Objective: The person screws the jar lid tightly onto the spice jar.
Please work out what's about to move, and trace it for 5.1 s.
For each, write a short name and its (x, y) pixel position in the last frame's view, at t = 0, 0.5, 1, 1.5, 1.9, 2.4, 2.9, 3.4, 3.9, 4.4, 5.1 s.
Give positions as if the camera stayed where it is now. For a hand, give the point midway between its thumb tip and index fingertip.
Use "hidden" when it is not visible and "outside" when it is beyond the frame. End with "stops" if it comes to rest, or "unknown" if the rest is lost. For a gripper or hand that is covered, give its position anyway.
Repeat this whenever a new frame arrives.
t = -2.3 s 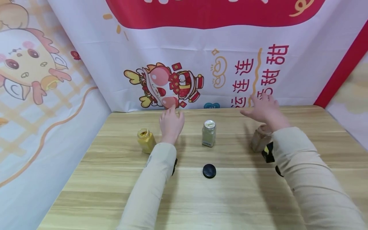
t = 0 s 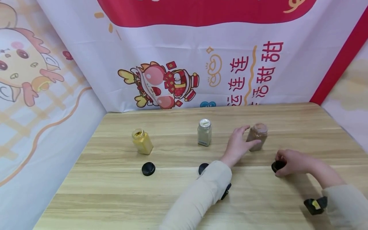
black jar lid: (279, 167) (280, 165) (282, 158) (290, 142) (292, 130) (292, 120) (281, 122) (270, 124) (266, 126) (264, 126) (261, 126)
right hand: (273, 168) (274, 166) (279, 159) (286, 144) (286, 130) (285, 121) (273, 122) (263, 124) (259, 125) (257, 124) (255, 126)

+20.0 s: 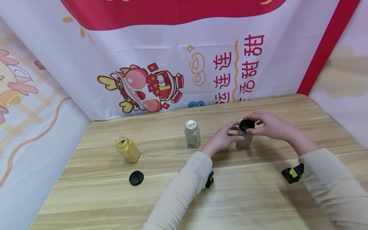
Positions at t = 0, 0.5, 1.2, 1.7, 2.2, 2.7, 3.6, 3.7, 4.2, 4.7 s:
left hand: (240, 129) (240, 129) (240, 129) (233, 133) (226, 139) (209, 143) (183, 136) (184, 135) (185, 131) (188, 130)
right hand: (242, 126) (241, 125) (242, 125) (243, 125) (243, 124) (235, 124) (196, 162) (194, 166) (191, 174) (195, 171)

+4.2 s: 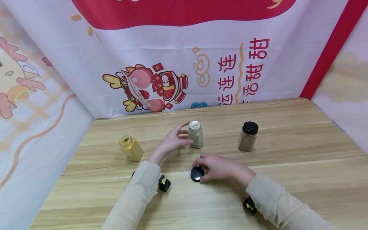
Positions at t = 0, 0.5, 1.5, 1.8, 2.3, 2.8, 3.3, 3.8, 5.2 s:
black jar lid: (198, 174) (201, 170) (215, 144) (214, 138) (211, 129) (207, 128) (203, 129) stops
glass jar of pale green spice: (195, 135) (196, 135) (197, 136) (200, 138) stops
left hand: (189, 131) (191, 131) (191, 131) (195, 133) stops
right hand: (194, 174) (198, 171) (213, 143) (211, 139) (209, 130) (204, 128) (201, 128) stops

